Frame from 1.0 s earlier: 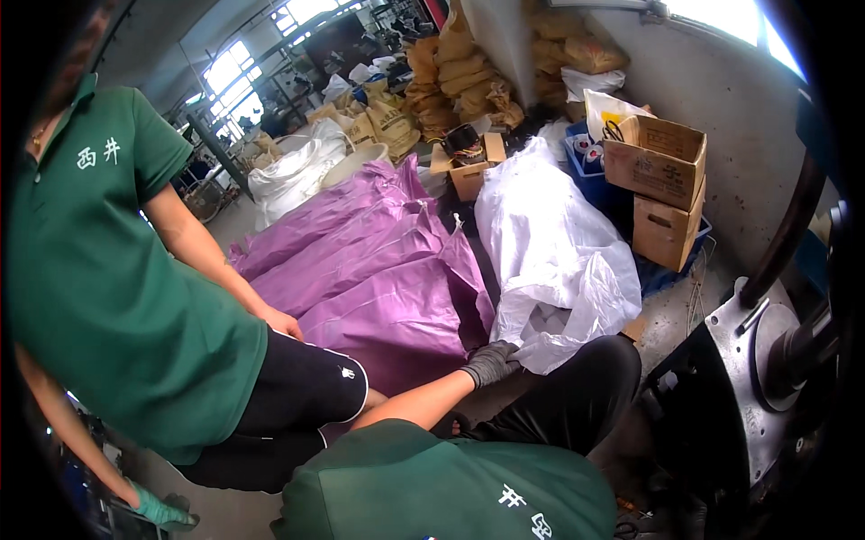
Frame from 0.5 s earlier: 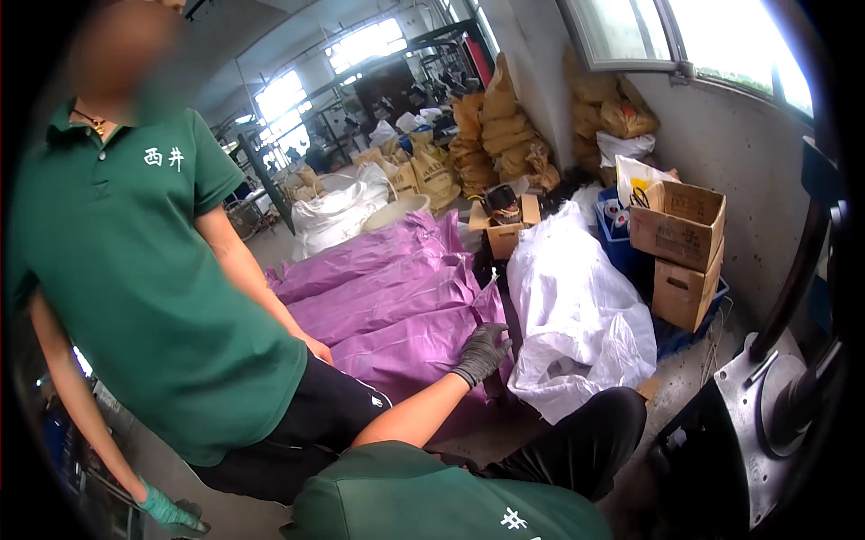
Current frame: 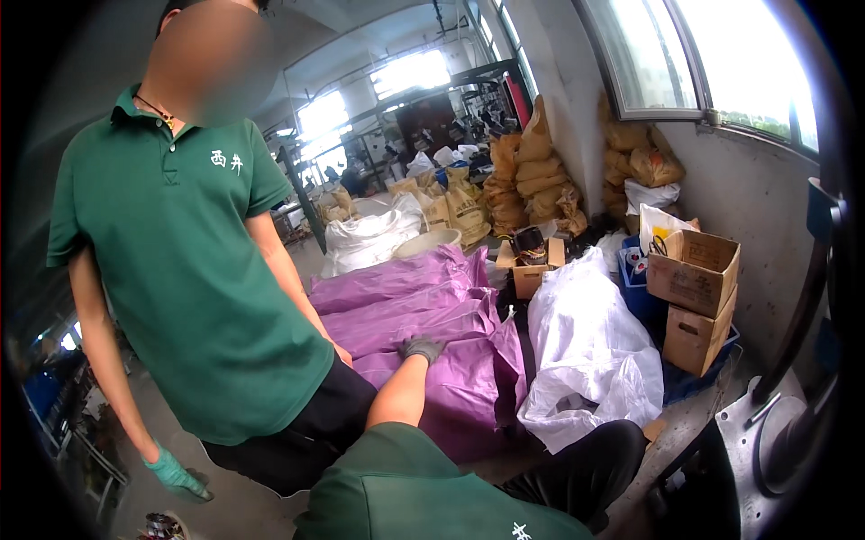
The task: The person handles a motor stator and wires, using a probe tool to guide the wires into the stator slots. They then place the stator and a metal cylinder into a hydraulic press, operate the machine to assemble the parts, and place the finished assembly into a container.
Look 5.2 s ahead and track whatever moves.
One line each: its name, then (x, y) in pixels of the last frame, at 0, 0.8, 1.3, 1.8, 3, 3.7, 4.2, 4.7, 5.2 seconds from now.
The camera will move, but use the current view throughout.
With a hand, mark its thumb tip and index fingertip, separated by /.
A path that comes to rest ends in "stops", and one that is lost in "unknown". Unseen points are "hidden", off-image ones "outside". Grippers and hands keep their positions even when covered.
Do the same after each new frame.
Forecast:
left hand: (444, 344)/(428, 332) (446, 355)/(429, 340) (453, 354)/(437, 341) (636, 344)/(634, 336) unknown

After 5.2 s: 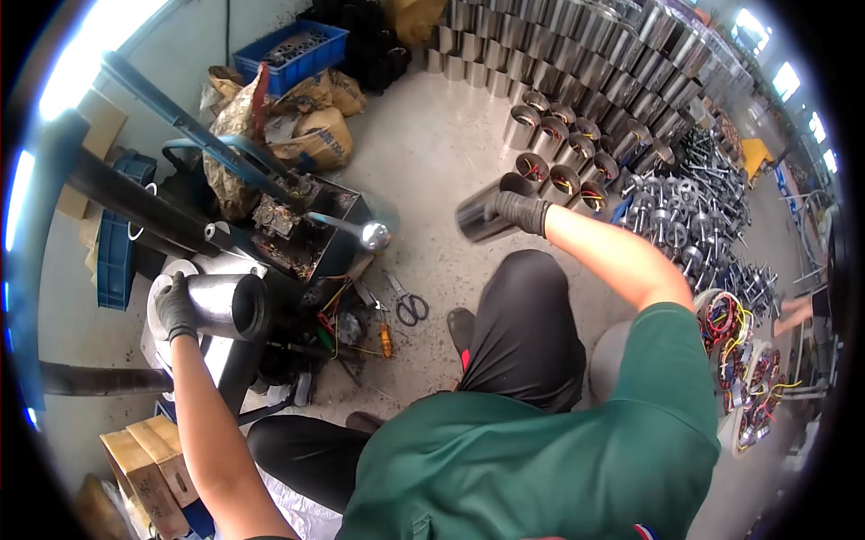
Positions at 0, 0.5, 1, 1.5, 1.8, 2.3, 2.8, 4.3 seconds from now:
shiny steel motor housing with wired stator: (492, 209) (537, 265) (495, 182) (512, 160) (498, 169) stops
thick metal pressing cylinder: (223, 305) (213, 310) (218, 313) (221, 315) (228, 316) (221, 297) (215, 302) (153, 335)
left hand: (178, 271)/(177, 287) (188, 255)/(190, 267) (176, 273)/(178, 283) (177, 275)/(180, 284) (179, 282)/(180, 294) (200, 303)/(185, 307) (216, 298)/(235, 291) (176, 333)/(187, 320)
right hand: (482, 220)/(489, 223) (542, 281)/(545, 282) (499, 193)/(496, 193) (507, 169)/(507, 165) (457, 214)/(458, 208) (251, 297)/(254, 292) (231, 312)/(218, 298) (410, 317)/(405, 306)

